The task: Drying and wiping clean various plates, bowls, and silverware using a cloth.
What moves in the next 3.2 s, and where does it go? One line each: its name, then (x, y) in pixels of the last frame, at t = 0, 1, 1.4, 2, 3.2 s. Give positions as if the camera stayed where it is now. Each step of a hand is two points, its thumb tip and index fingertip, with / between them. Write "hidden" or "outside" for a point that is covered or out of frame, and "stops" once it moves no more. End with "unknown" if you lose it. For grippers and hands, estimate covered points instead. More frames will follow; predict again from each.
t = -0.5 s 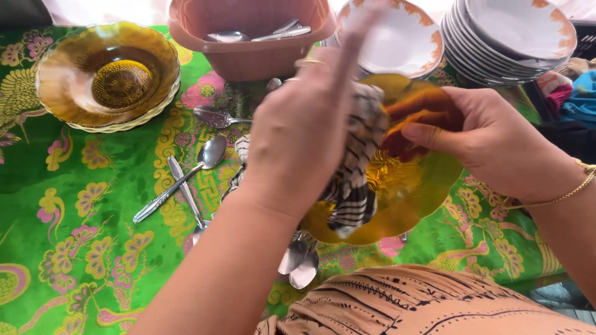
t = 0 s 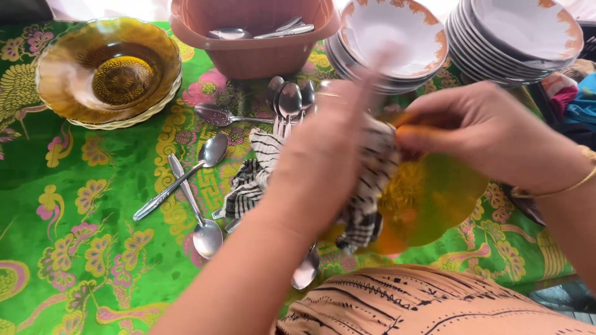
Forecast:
amber glass plate: (405, 181) (405, 187) (383, 172) (398, 139) (376, 156)
black and white striped cloth: (365, 177) (361, 197) (355, 158) (335, 168) (331, 163)
left hand: (352, 131)/(381, 53) (361, 139)/(398, 68) (351, 121)/(292, 19) (299, 125)/(318, 46) (311, 100)/(327, 21)
right hand: (404, 144)/(388, 138) (400, 153)/(393, 152) (417, 154)/(399, 140) (425, 110)/(425, 98) (412, 147)/(389, 119)

